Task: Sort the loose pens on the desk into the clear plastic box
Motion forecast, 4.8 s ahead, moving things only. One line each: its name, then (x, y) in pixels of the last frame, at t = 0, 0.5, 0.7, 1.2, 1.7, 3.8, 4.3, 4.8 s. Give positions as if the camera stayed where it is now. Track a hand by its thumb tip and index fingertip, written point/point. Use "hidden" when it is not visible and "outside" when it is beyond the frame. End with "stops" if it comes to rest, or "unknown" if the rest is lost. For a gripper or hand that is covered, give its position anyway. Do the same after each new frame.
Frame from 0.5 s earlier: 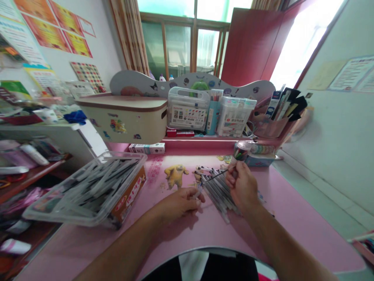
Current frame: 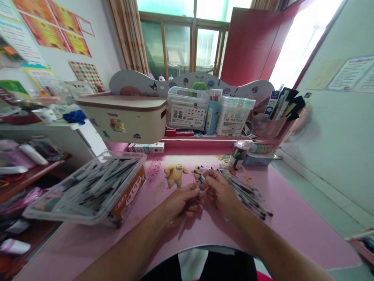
translucent gray pen: (186, 216) (187, 208) (180, 202) (186, 197) (196, 206) (96, 162) hidden hidden
thin black pen refill: (199, 195) (188, 225) (185, 224) (196, 181) (190, 196) hidden hidden hidden
translucent gray pen: hidden hidden hidden hidden hidden (192, 195) (193, 194) (200, 184)
left hand: (201, 189)/(203, 189) (192, 182)/(192, 181) (185, 178)/(186, 177) (188, 185)/(190, 176) (192, 183)/(196, 183) (94, 165)/(93, 162) unknown
right hand: (205, 180)/(206, 177) (198, 202)/(194, 195) (195, 213)/(192, 217) (201, 189)/(200, 189) (206, 190)/(197, 183) (201, 199)/(197, 199) (202, 198)/(198, 199) (202, 192)/(199, 184)

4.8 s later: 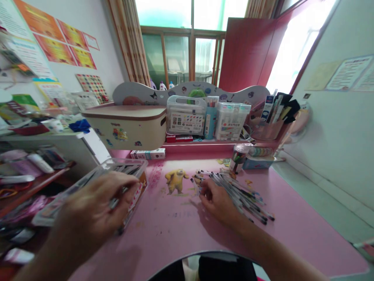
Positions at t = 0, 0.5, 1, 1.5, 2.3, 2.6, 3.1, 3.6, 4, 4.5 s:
translucent gray pen: (200, 189) (201, 197) (190, 191) (189, 192) (183, 215) (180, 217) (186, 186) stops
left hand: (150, 197)/(152, 192) (208, 203)/(205, 183) (197, 186)/(194, 192) (193, 185)/(191, 195) (200, 197)/(203, 213) (199, 197)/(204, 219) (195, 187)/(197, 185) (192, 182)/(193, 184) stops
right hand: (203, 197)/(199, 189) (200, 190)/(201, 175) (198, 204)/(196, 206) (192, 197)/(194, 207) (201, 185)/(202, 195) (199, 188)/(206, 207) (204, 181)/(206, 193) unknown

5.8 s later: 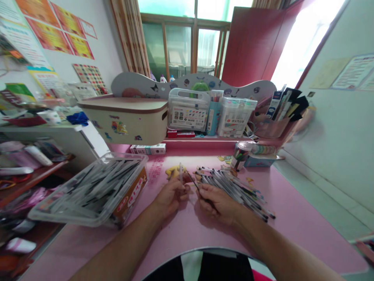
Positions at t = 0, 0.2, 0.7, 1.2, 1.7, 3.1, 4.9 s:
translucent gray pen: (181, 180) (184, 194) (186, 191) (192, 201) (189, 189) (186, 202) hidden
thin black pen refill: (199, 191) (194, 186) (186, 187) (194, 199) (191, 185) (193, 201) hidden
left hand: (188, 188)/(188, 177) (196, 183)/(197, 183) (191, 186)/(190, 182) (200, 193)/(200, 186) (201, 192)/(198, 186) (197, 197)/(198, 183) unknown
right hand: (198, 191)/(199, 197) (196, 189)/(192, 192) (205, 185)/(201, 184) (202, 186)/(205, 180) (201, 189)/(200, 179) (199, 193)/(192, 189) (213, 183)/(213, 186)

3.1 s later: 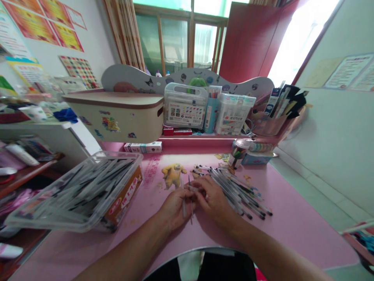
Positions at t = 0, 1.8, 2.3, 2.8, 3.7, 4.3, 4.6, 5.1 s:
translucent gray pen: (183, 201) hidden (100, 158) hidden hidden hidden hidden hidden
translucent gray pen: hidden (210, 183) (209, 184) (209, 191) (193, 183) (192, 185) (194, 186) (195, 191)
right hand: (197, 192)/(190, 188) (211, 181)/(211, 185) (210, 183)/(211, 188) (208, 183)/(211, 188) (196, 189)/(196, 199) (195, 191)/(195, 200) (196, 190)/(198, 199) (196, 197)/(197, 205)

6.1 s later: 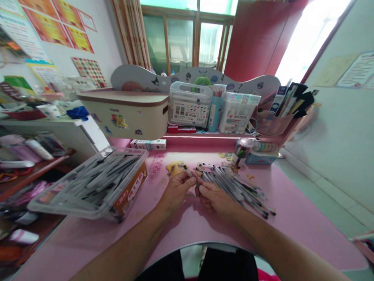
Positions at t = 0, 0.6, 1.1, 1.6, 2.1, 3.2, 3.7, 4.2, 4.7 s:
translucent gray pen: (195, 180) (194, 181) (192, 180) (186, 185) (179, 197) (185, 176) (185, 175) (185, 176) (178, 172)
left hand: (199, 179)/(198, 179) (198, 178)/(197, 179) (198, 178)/(196, 180) (187, 170)/(182, 161) (195, 187)/(193, 186) (193, 175)/(192, 176) (193, 175)/(189, 174) (194, 175)/(188, 172) (187, 171)/(184, 171)
right hand: (197, 185)/(199, 193) (197, 185)/(198, 194) (196, 184)/(197, 197) (197, 184)/(195, 188) (202, 177)/(207, 192) (201, 178)/(202, 185) (200, 179)/(201, 189) (198, 182)/(201, 190) (199, 191)/(204, 188)

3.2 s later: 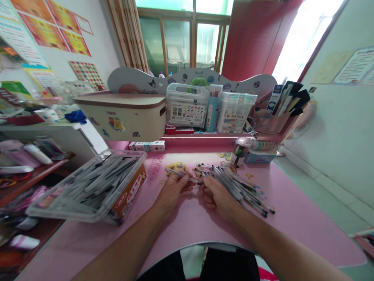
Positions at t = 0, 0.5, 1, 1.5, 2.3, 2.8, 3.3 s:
translucent gray pen: (183, 176) (183, 176) (184, 176) (177, 173) (165, 172) (185, 193) (192, 194)
thin black pen refill: hidden hidden hidden hidden (187, 201) (190, 184) (197, 197)
left hand: (192, 176)/(191, 177) (191, 176)/(188, 174) (192, 175)/(187, 173) (185, 172)/(183, 172) (172, 173)/(172, 166) (192, 176)/(193, 180) (198, 190)/(201, 182)
right hand: (200, 178)/(201, 185) (199, 179)/(200, 189) (197, 182)/(200, 190) (198, 192)/(203, 188) (197, 212)/(203, 212) (196, 189)/(198, 191) (203, 183)/(196, 176)

